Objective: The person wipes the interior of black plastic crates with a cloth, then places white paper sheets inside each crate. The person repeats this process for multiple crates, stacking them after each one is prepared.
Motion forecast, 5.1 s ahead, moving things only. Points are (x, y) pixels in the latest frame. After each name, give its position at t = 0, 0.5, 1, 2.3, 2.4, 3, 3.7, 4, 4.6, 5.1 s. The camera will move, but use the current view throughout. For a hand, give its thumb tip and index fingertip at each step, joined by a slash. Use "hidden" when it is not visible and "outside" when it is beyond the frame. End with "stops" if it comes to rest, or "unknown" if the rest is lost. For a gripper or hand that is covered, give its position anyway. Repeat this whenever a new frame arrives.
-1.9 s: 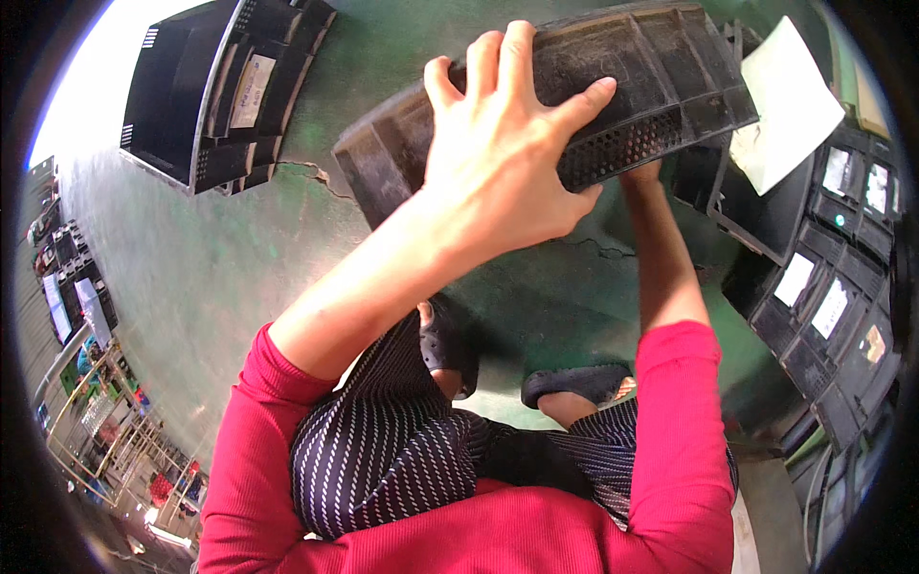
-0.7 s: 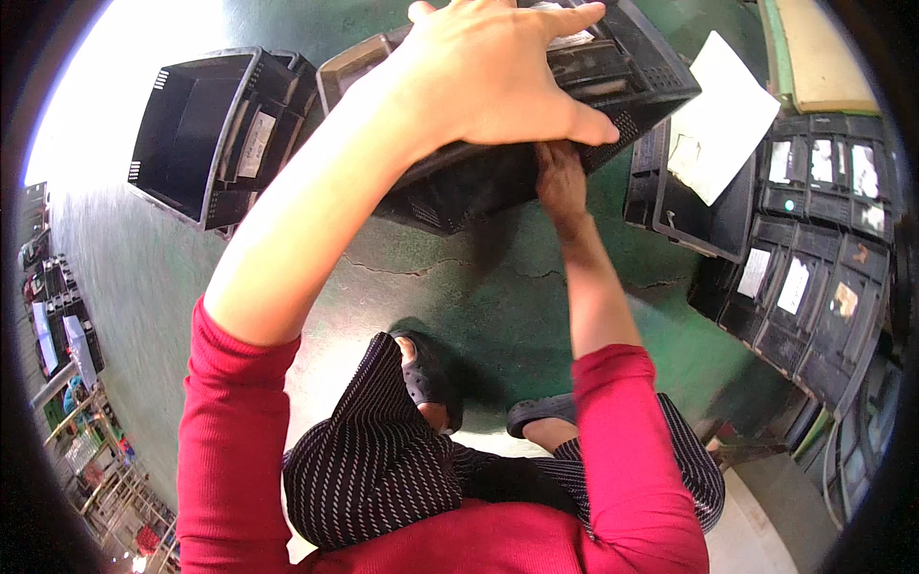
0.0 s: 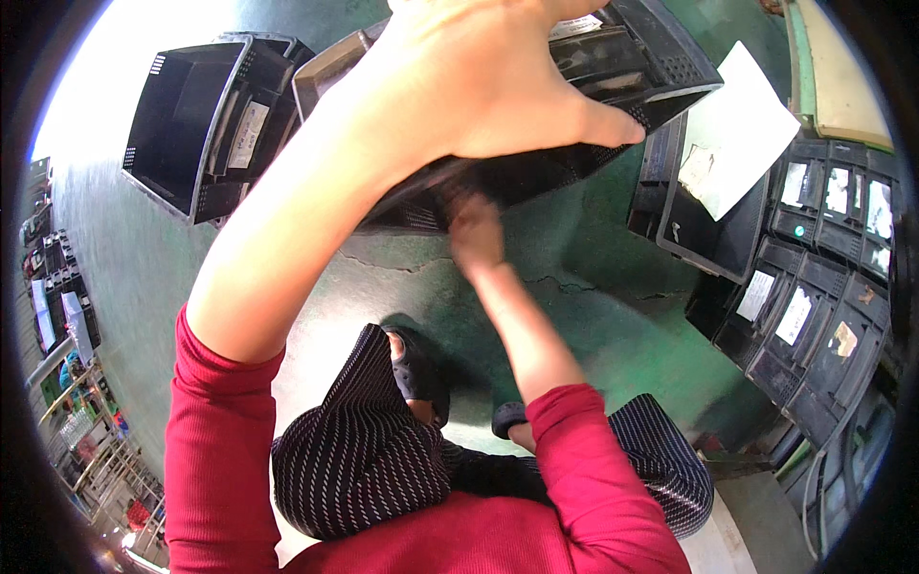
black plastic crate: (510, 129) (458, 144) (396, 104) (490, 208) (493, 206) (473, 199) (477, 194) (489, 207) (487, 220) (496, 199)
gray cloth: (459, 198) (511, 180) (572, 161) (414, 142) (408, 136) (400, 275) (421, 221) (494, 286) (453, 312) (462, 285)
left hand: (621, 143)/outside (587, 100)/outside (353, 15)/outside (375, 152)/(374, 138) (376, 153)/(375, 138) (384, 148)/(371, 130) (443, 93)/(441, 66) (359, 182)/(310, 157) (432, 274)/(405, 242) (430, 194)/(416, 155)
right hand: (470, 201)/(460, 184) (567, 116)/(566, 91) (577, 169)/(565, 135) (404, 143)/(411, 133) (401, 143)/(405, 130) (404, 280)/(400, 264) (430, 234)/(427, 215) (496, 291)/(491, 277) (454, 323)/(448, 306) (489, 303)/(483, 281)

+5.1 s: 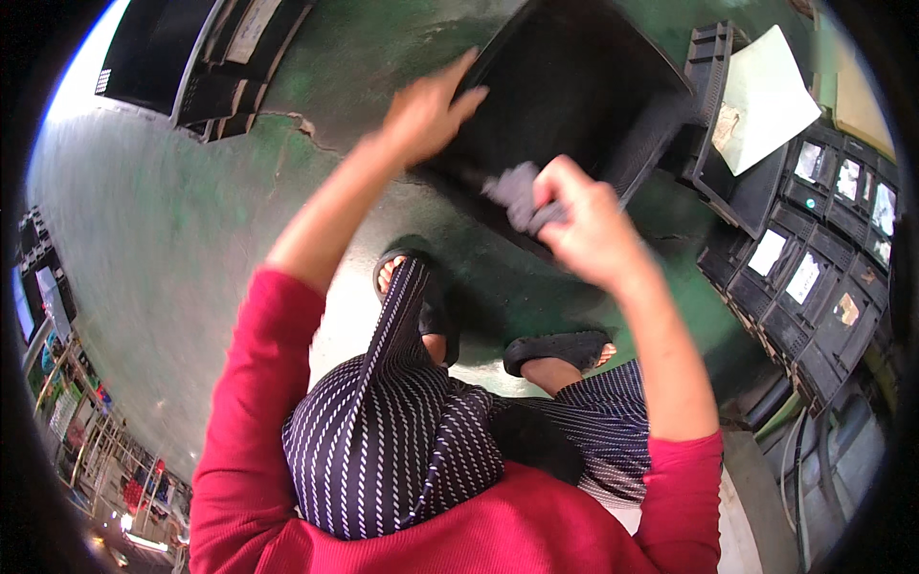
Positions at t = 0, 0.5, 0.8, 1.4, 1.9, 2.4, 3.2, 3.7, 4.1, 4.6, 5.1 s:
black plastic crate: (553, 115) (549, 86) (552, 80) (555, 79) (561, 82) (558, 79) outside hidden (140, 9) outside hidden
gray cloth: (520, 197) (454, 94) (429, 103) (431, 107) (522, 34) (485, 72) (764, 261) (739, 244) (704, 239) (604, 239) (169, 173)
left hand: (482, 98)/(466, 57) (407, 55)/(403, 52) (399, 59)/(414, 52) (407, 61)/(411, 52) (441, 64)/(421, 23) (443, 67)/(422, 19) (389, 20)/(375, 19) outside (69, 143)/(62, 155) (94, 109)/(92, 141) (114, 117)/(113, 113)
right hand: (547, 220)/(546, 195) (445, 115)/(450, 95) (428, 117)/(433, 95) (435, 124)/(437, 101) (540, 74)/(517, 38) (509, 108)/(476, 87) (785, 312)/(790, 255) (758, 276)/(757, 231) (731, 262)/(716, 227) (647, 222)/(621, 216) unknown

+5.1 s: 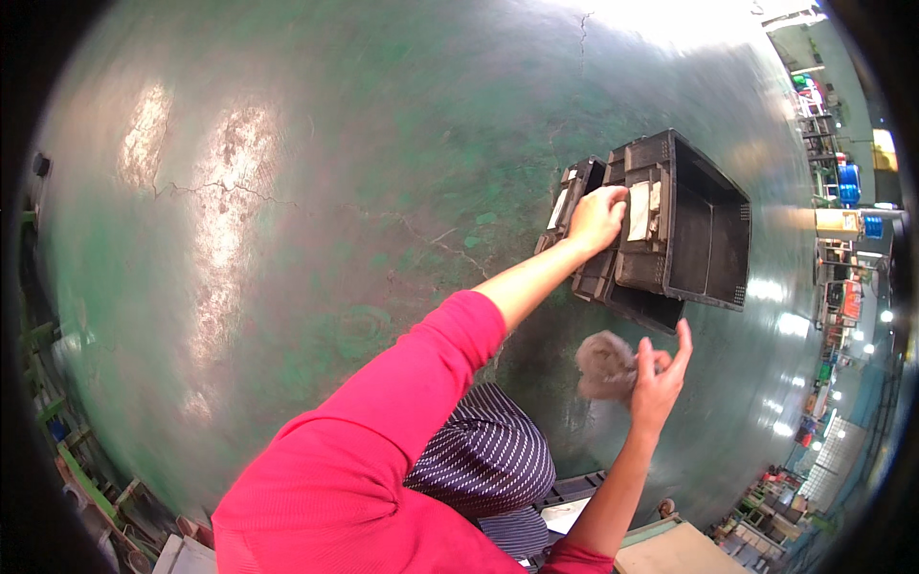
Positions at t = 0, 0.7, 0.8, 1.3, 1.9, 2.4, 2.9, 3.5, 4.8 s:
gray cloth: (606, 366) (607, 315) (609, 314) (505, 501) (465, 521) hidden hidden (457, 510) (566, 403)
small white paper label: (638, 210) (605, 182) (574, 178) (569, 410) hidden hidden hidden hidden hidden
black plastic crate with paper liner: outside outside outside outside outside outside outside (615, 429) (635, 477)
black plastic crate: (565, 509) (565, 509) (565, 509) (565, 509) (565, 509) (565, 509) (565, 509) (565, 509) (629, 511)
white paper sheet: (566, 514) (566, 514) (566, 514) (566, 514) (566, 514) (566, 514) (566, 514) (566, 514) (653, 533)
left hand: (622, 203)/(621, 188) (583, 170)/(579, 170) (546, 164)/(541, 162) (586, 403)/(588, 398) (580, 566)/(594, 551) outside (613, 556)/(645, 545) (580, 432)/(574, 397) (593, 402)/(587, 406)
right hand: (647, 342)/(683, 320) (655, 268)/(662, 279) (646, 266)/(664, 269) (519, 477)/(534, 472) (475, 505)/(473, 501) (528, 524)/(538, 512) (474, 496)/(489, 494) (457, 509)/(469, 509) (611, 527)/(613, 528)

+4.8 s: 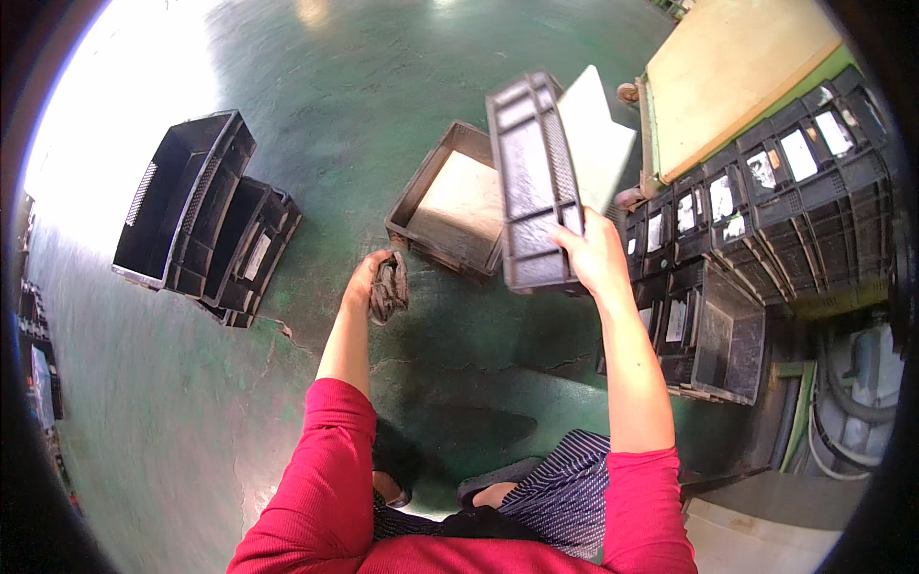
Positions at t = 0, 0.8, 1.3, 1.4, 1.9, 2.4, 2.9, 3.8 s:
gray cloth: (388, 287) (383, 276) (440, 268) (465, 276) (422, 291) (316, 355) (580, 332) (377, 323)
black plastic crate with paper liner: (452, 201) (452, 201) (459, 218) (482, 234) (532, 233) (574, 233) stops
black plastic crate: (543, 187) (491, 179) (575, 181) (592, 186) (573, 203) (417, 289) (411, 293) (400, 300)
white paper sheet: (595, 136) (497, 183) (454, 206) (464, 215) (521, 221) (576, 228) stops
left hand: (388, 251)/(396, 256) (381, 238)/(373, 235) (442, 233)/(401, 218) (470, 239)/(428, 220) (447, 278)/(434, 292) (320, 318)/(333, 325) (359, 313)/(320, 294) (343, 298)/(339, 279)
right hand: (549, 228)/(563, 216) (563, 236)/(553, 221) (664, 268)/(647, 232) (685, 271)/(671, 242) (603, 290)/(621, 248) (410, 376)/(408, 352) (584, 329)/(589, 328) (393, 301)/(397, 297)

